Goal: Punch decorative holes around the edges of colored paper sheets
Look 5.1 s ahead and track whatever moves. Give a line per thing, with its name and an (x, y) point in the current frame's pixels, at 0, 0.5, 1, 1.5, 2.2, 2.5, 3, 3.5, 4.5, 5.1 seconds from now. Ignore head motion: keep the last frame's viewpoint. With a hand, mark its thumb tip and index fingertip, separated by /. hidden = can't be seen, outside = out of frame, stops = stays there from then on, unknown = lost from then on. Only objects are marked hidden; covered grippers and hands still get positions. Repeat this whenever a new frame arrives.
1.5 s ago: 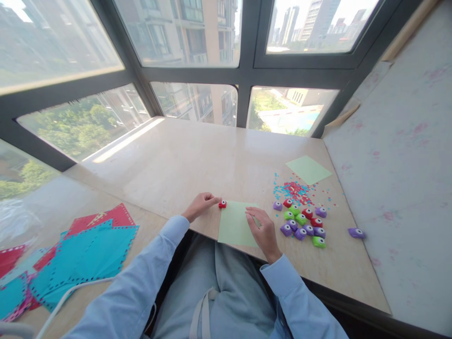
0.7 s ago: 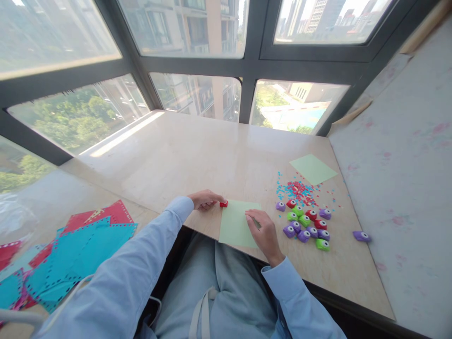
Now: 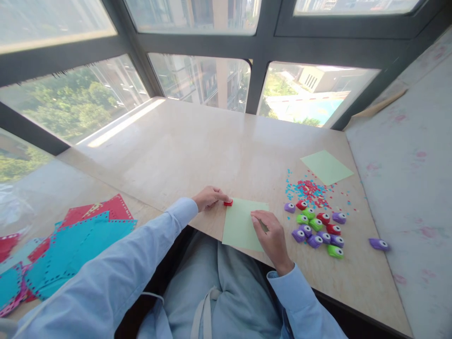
red craft punch: (228, 202) (229, 202) (229, 201) (228, 202) (222, 199) (226, 197) (222, 196) (217, 194) (273, 232) (284, 212)
light green paper sheet: (244, 225) (244, 225) (244, 225) (244, 225) (244, 225) (244, 225) (244, 225) (244, 225) (244, 225) (253, 229)
left hand: (233, 202)/(222, 200) (233, 201)/(225, 198) (233, 202)/(221, 198) (233, 201)/(221, 199) (225, 198)/(215, 194) (228, 194)/(228, 195) (219, 190)/(221, 198) (213, 189)/(215, 200) (272, 234)/(274, 234) (261, 209)/(258, 203)
right hand: (256, 219)/(250, 215) (255, 218)/(250, 215) (255, 217)/(249, 215) (256, 218)/(249, 215) (257, 221)/(251, 219) (257, 220)/(252, 218) (258, 219)/(254, 217) (260, 220)/(255, 218) (268, 235)/(270, 224) (283, 216)/(275, 209)

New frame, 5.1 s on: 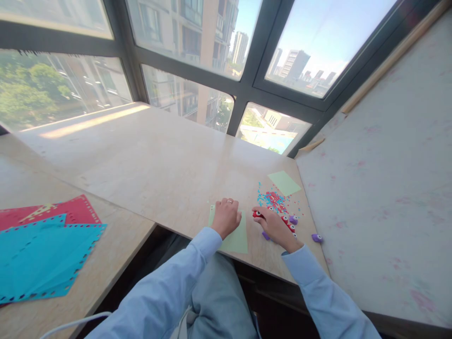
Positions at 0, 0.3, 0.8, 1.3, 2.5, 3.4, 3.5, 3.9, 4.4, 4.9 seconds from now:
red craft punch: (257, 215) (250, 214) (250, 216) (249, 213) stops
right hand: (256, 218)/(251, 213) (253, 217)/(243, 213) (254, 217)/(244, 214) (253, 215)/(243, 214) (251, 215)/(242, 211) (247, 212)/(244, 209) stops

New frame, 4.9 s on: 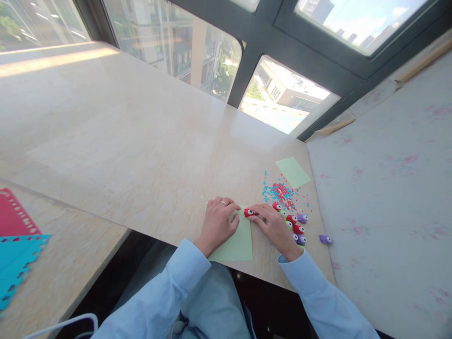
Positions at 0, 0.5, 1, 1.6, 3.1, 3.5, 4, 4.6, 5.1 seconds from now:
red craft punch: (249, 213) (249, 213) (249, 212) (248, 212) (249, 212) (259, 203) stops
left hand: (237, 214)/(240, 212) (238, 215)/(240, 212) (237, 216)/(240, 212) (237, 215)/(239, 212) (236, 213)/(239, 212) (234, 213)/(238, 212) (233, 213)/(237, 212) (232, 212)/(236, 212) (222, 217)/(224, 211)
right hand: (252, 215)/(246, 211) (251, 215)/(247, 211) (251, 216)/(246, 210) (252, 210)/(257, 211) (253, 208)/(255, 209) (259, 206)/(256, 199) (251, 232)/(248, 228) (250, 245)/(244, 244) (257, 247)/(250, 244)

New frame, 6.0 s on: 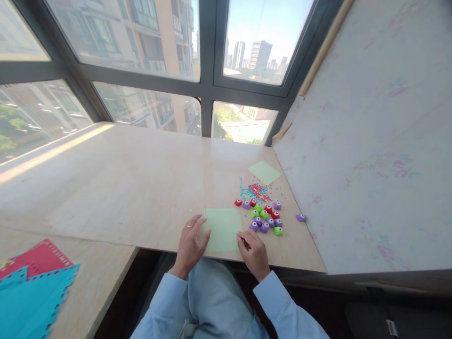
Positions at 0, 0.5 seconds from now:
left hand: (206, 229)/(205, 218) (191, 210)/(192, 212)

